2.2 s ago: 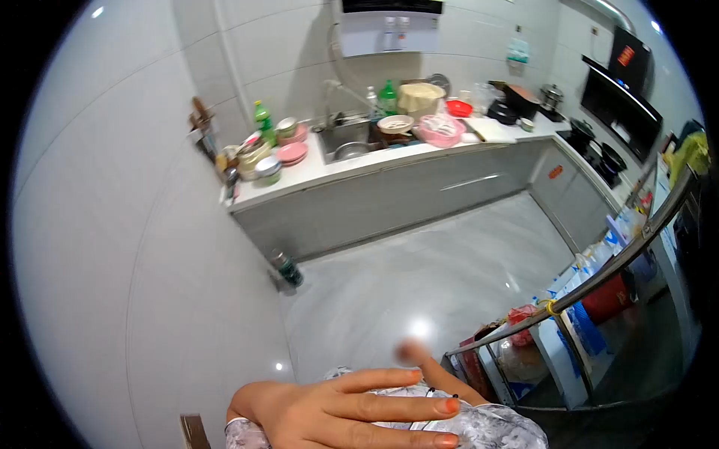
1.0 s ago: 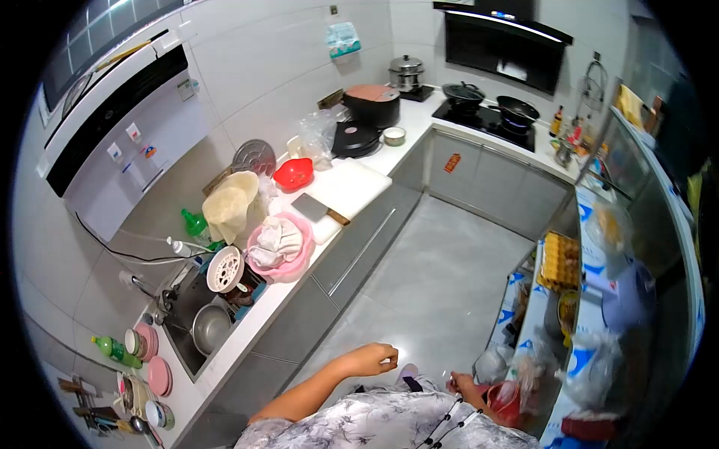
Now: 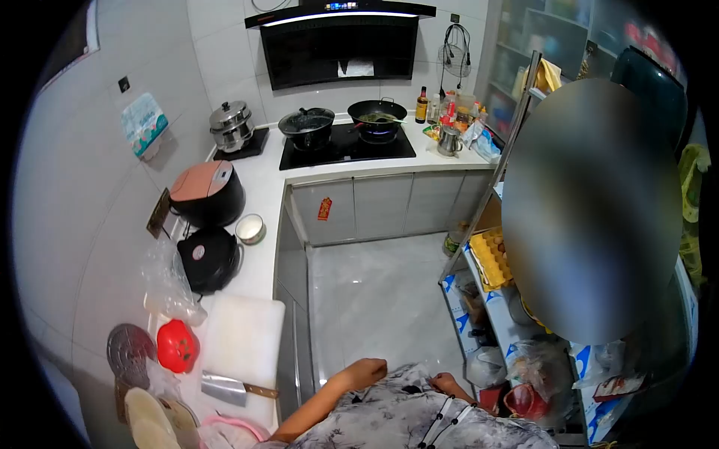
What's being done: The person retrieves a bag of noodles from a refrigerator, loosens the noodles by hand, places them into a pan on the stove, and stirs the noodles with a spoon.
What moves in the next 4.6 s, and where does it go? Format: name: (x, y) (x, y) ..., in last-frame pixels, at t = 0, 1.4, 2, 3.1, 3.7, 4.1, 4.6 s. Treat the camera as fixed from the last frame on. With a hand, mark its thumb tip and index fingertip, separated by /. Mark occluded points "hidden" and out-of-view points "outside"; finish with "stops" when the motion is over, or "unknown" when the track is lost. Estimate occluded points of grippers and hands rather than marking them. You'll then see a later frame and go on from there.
left hand: (385, 373)/(384, 372) (417, 392)/(420, 399) outside unknown
right hand: (430, 382)/(433, 384) outside outside unknown

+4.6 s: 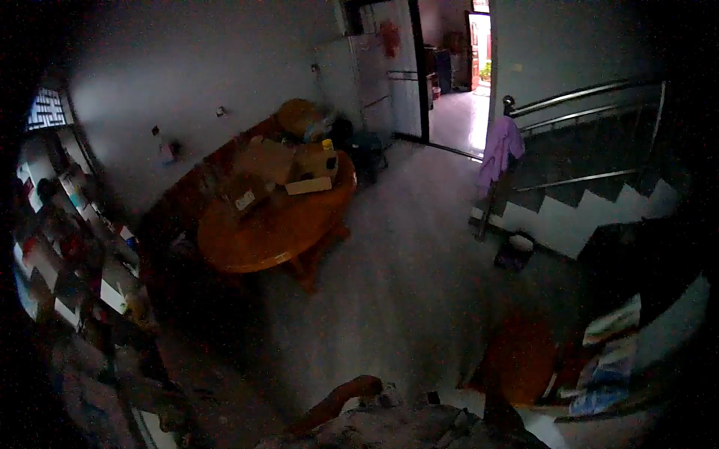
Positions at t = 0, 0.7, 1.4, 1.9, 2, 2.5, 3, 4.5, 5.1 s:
grey upper refrigerator door: (370, 70) (370, 70) (370, 70) (370, 70) (370, 70) (361, 61) (361, 57) (407, 50) (404, 51)
left hand: (389, 391)/(386, 392) (409, 213)/(403, 217) (386, 130)/(385, 131) (370, 81)/(371, 83) (370, 78)/(370, 79) (356, 63)/(348, 61) (357, 59)/(353, 61) (396, 69)/(396, 69) (373, 67)/(374, 68)
right hand: (482, 365)/(479, 372) (465, 249)/(465, 254) (426, 137)/(427, 139) (436, 144)/(436, 144) (435, 141)/(436, 141) (426, 107)/(426, 108) (432, 122)/(434, 123) (426, 71)/(428, 73) (437, 79)/(441, 80)

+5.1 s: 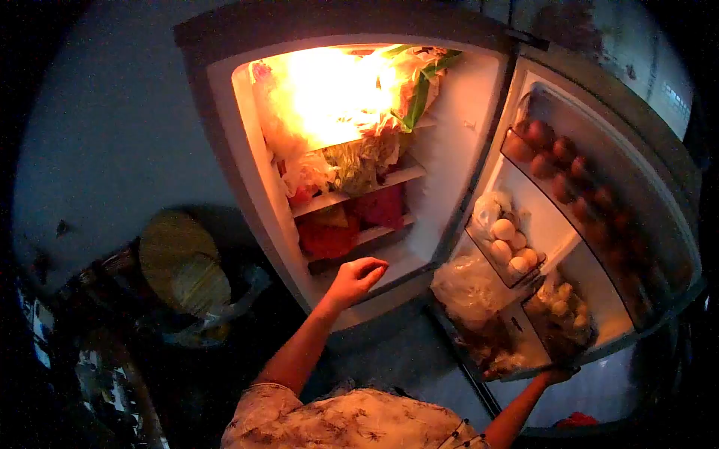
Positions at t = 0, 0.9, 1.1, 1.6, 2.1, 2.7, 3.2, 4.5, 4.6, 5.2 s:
grey upper refrigerator door: (567, 230) (558, 204) stops
clear plastic bag of noodles: (281, 126) (281, 126) (281, 126) (281, 126) (281, 126) (281, 126) (281, 126) (286, 113) (285, 114) (303, 170)
left hand: (381, 269)/(384, 266) (364, 256)/(365, 260) (350, 256)/(353, 258) (321, 272)/(329, 281) (327, 296)/(330, 300) (329, 288)/(330, 294) (336, 259)/(329, 247) (317, 144)/(304, 116) (312, 143)/(301, 115) (296, 195)/(287, 199)
right hand: (569, 356)/(575, 355) (472, 381)/(470, 384) (442, 367)/(441, 369) (393, 282)/(391, 286) (306, 158)/(314, 143) (299, 144)/(301, 137) (296, 163)/(296, 156) (298, 112)/(306, 101) (309, 111)/(322, 92) (306, 122)/(311, 103)

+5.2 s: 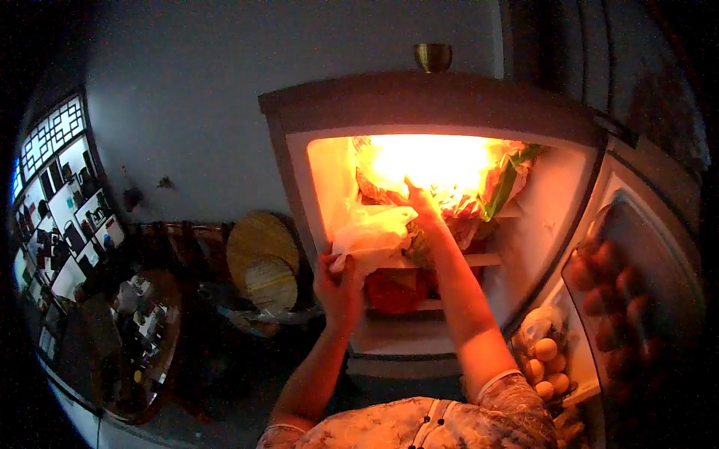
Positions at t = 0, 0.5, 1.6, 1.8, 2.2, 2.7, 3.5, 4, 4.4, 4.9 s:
grey upper refrigerator door: (607, 320) (607, 320) (607, 320) (607, 320) (613, 369) (580, 405) (415, 392) (364, 356) hidden hidden
clear plastic bag of noodles: (371, 236) (368, 305) (315, 425) (333, 448) (334, 448) outside outside outside outside (135, 445)
left hand: (351, 258)/(343, 259) (334, 325)/(325, 317) outside outside outside outside outside outside outside outside/(117, 448)
right hand: (392, 188)/(401, 169) (386, 209)/(386, 179) (441, 362)/(454, 340) outside unknown

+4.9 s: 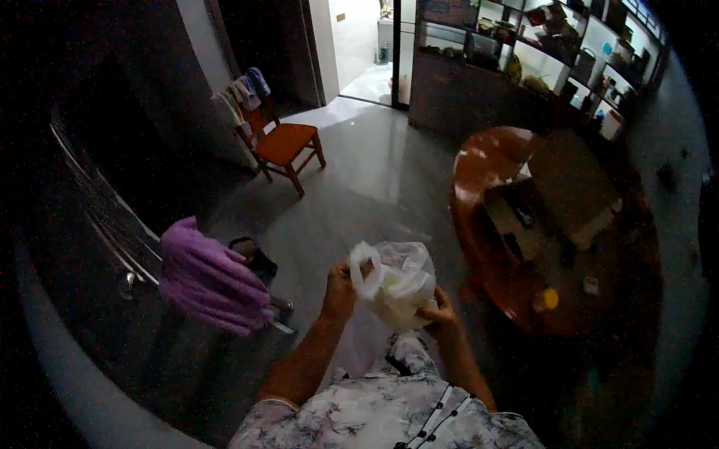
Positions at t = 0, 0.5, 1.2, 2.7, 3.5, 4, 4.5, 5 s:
clear plastic bag of noodles: (399, 286) (371, 163) (340, 77) (344, 41) (378, 30) (403, 27) (435, 25) (469, 28)
left hand: (372, 267)/(376, 262) (327, 133)/(332, 127) (329, 80)/(340, 84) (339, 42)/(344, 45) (377, 32)/(380, 33) (403, 26)/(406, 29) (436, 25)/(438, 28) (471, 30)/(472, 33)
right hand: (422, 309)/(419, 282) (378, 169)/(370, 169) (347, 74)/(350, 70) (345, 39)/(347, 38) (380, 26)/(381, 26) (405, 23)/(408, 24) (435, 22)/(438, 23) (469, 25)/(472, 25)

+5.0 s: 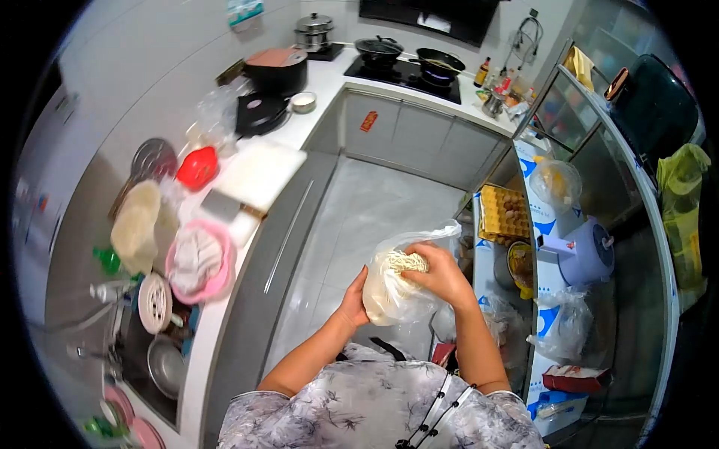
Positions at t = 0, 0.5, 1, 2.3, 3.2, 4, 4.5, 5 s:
clear plastic bag of noodles: (399, 281) (400, 162) (412, 104) (423, 47) (386, 54) (319, 68) (320, 76) (320, 70)
left hand: (365, 265)/(391, 265) (380, 151)/(398, 157) (392, 101)/(408, 106) (408, 50)/(415, 53) (370, 64)/(376, 65) (319, 69)/(312, 70) (324, 66)/(325, 63) (326, 75)/(324, 76)
right hand: (408, 273)/(408, 252) (411, 159)/(405, 147) (420, 97)/(417, 91) (430, 37)/(425, 36) (390, 38)/(385, 37) (323, 68)/(320, 69) stops

